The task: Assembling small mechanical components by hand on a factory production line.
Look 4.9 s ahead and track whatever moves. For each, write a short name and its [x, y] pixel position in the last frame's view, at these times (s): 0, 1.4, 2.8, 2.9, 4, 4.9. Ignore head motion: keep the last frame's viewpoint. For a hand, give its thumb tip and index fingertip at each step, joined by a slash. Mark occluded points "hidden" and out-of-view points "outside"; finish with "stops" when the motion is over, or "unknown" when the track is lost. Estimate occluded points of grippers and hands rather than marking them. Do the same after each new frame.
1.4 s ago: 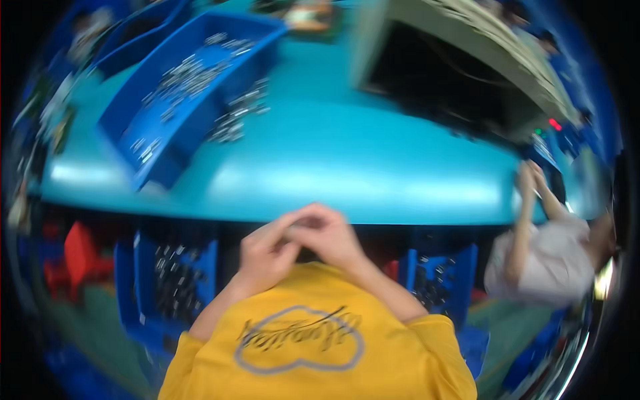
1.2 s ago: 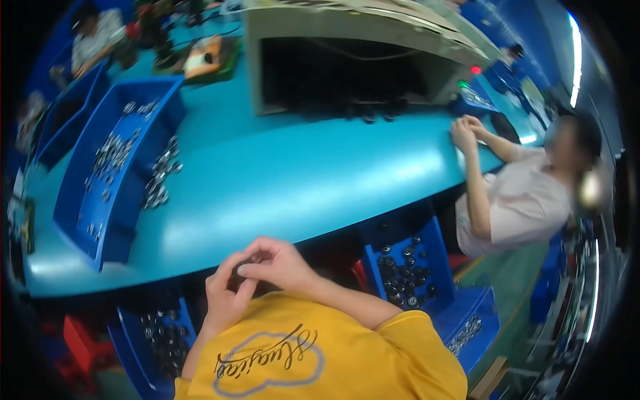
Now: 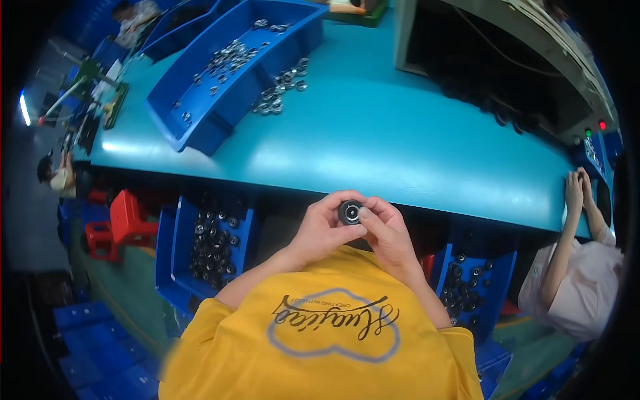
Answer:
black toy wheel with chrome hub: [350, 212] [351, 199] [351, 198] [351, 198] [409, 158] hidden
black rubber tire: hidden hidden hidden hidden [385, 140] [343, 198]
left hand: [360, 228]/[360, 198] [353, 218]/[356, 186] [352, 214]/[353, 183] [351, 215]/[352, 184] [322, 185]/[336, 170] [323, 188]/[355, 184]
right hand: [358, 212]/[351, 206] [367, 198]/[357, 198] [368, 196]/[359, 191] [367, 196]/[358, 191] [385, 155]/[395, 131] [338, 217]/[354, 186]

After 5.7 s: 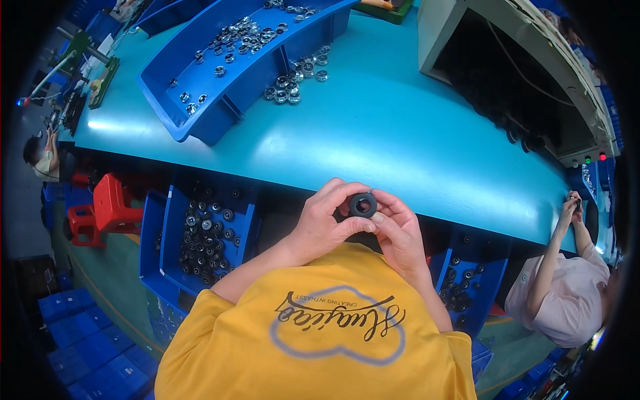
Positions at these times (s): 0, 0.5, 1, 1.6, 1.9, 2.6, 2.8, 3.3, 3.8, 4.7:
black rubber tire: [363, 205] [361, 204] [317, 190] [345, 188] [365, 196] [364, 201] [365, 208] [367, 212] [374, 220] [371, 223]
chrome wheel hub: [322, 75] [322, 75] [322, 75] [374, 180] [379, 203] [363, 206] [364, 212] [368, 216] [373, 222] [372, 221]
left hand: [372, 228]/[366, 191] [368, 225]/[364, 190] [331, 206]/[321, 177] [347, 200]/[350, 172] [366, 209]/[374, 181] [367, 212]/[373, 191] [367, 218]/[375, 199] [366, 220]/[376, 201] [371, 242]/[382, 204] [363, 235]/[377, 208]
right hand: [376, 218]/[371, 193] [373, 214]/[368, 192] [328, 93]/[331, 76] [374, 190]/[376, 169] [375, 211]/[381, 192] [370, 221]/[378, 195] [370, 222]/[369, 203] [375, 221]/[368, 208] [372, 223]/[370, 210] [367, 224]/[368, 217]

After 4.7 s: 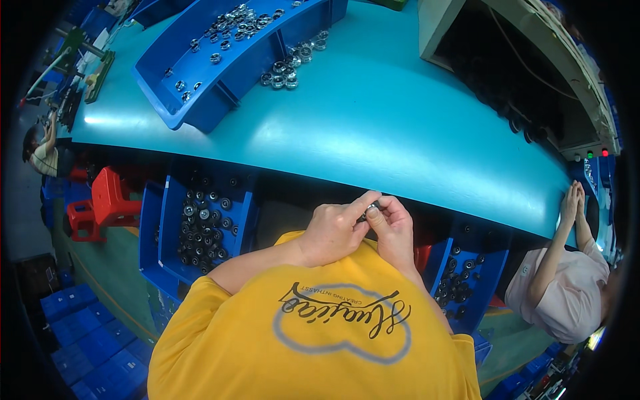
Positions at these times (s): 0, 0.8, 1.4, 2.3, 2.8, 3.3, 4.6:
black rubber tire: [371, 210] [367, 216] [363, 215] [367, 213] [361, 213] [356, 212] [361, 203]
chrome wheel hub: [372, 208] [368, 217] [366, 214] [362, 213] [360, 213] [356, 211] [362, 203]
right hand: [367, 210]/[368, 204] [359, 221]/[367, 211] [361, 216]/[363, 208] [362, 213]/[365, 208] [374, 209]/[365, 208] [371, 209]/[364, 209] [375, 206]/[369, 200]

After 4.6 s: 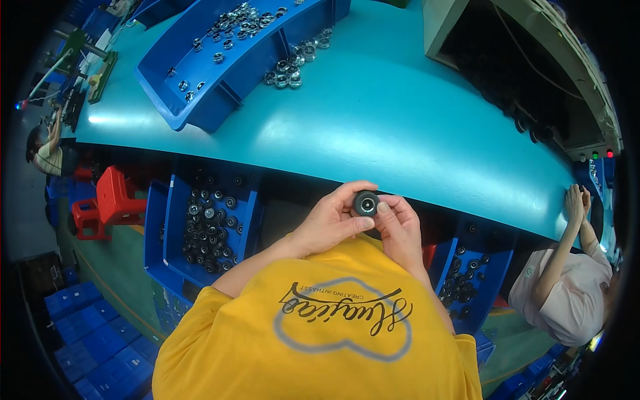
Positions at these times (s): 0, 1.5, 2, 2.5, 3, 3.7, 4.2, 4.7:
black toy wheel with chrome hub: hidden hidden hidden hidden hidden [375, 235] [360, 225] hidden
right hand: [380, 207]/[374, 200] [379, 214]/[376, 197] [380, 215]/[377, 199] [377, 216]/[376, 198] [371, 219]/[374, 197] [369, 214]/[370, 201] [376, 209]/[368, 207] [371, 211]/[369, 208]

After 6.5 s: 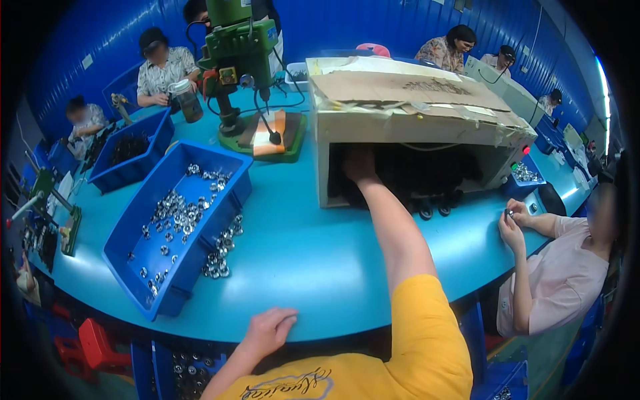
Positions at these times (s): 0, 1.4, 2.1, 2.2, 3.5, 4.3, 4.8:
bunch of black rubber tires: hidden hidden [367, 179] [370, 179] [353, 221] stops
left hand: [291, 321]/[293, 317] [285, 315]/[287, 312] [287, 315]/[288, 313] [287, 315]/[288, 312] [338, 237]/[322, 210] [322, 223]/[314, 208] [323, 222]/[316, 209]
right hand: [347, 147]/[347, 136] [338, 136]/[345, 125] [355, 179]/[353, 173] [357, 173]/[356, 167] [378, 218]/[383, 190] [410, 186]/[419, 170] [392, 211]/[407, 186]

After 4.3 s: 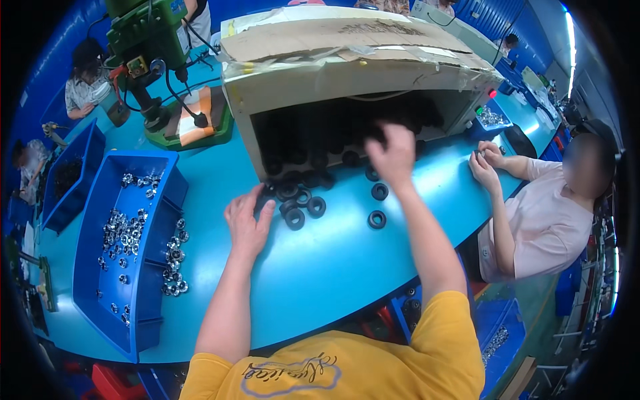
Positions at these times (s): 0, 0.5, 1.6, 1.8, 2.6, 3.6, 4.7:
black rubber tire: hidden hidden hidden hidden hidden [243, 305] [222, 345]
left hand: [272, 204]/[260, 189] [273, 204]/[263, 190] [278, 208]/[275, 200] [273, 207]/[272, 200] [264, 201]/[262, 191] [242, 316]/[229, 285] [205, 346]/[229, 340]
right hand: [367, 144]/[377, 125] [351, 175]/[364, 144] [305, 149]/[304, 135] [351, 180]/[357, 161] [349, 148]/[348, 146] [251, 320]/[236, 269] [199, 277]/[188, 258]

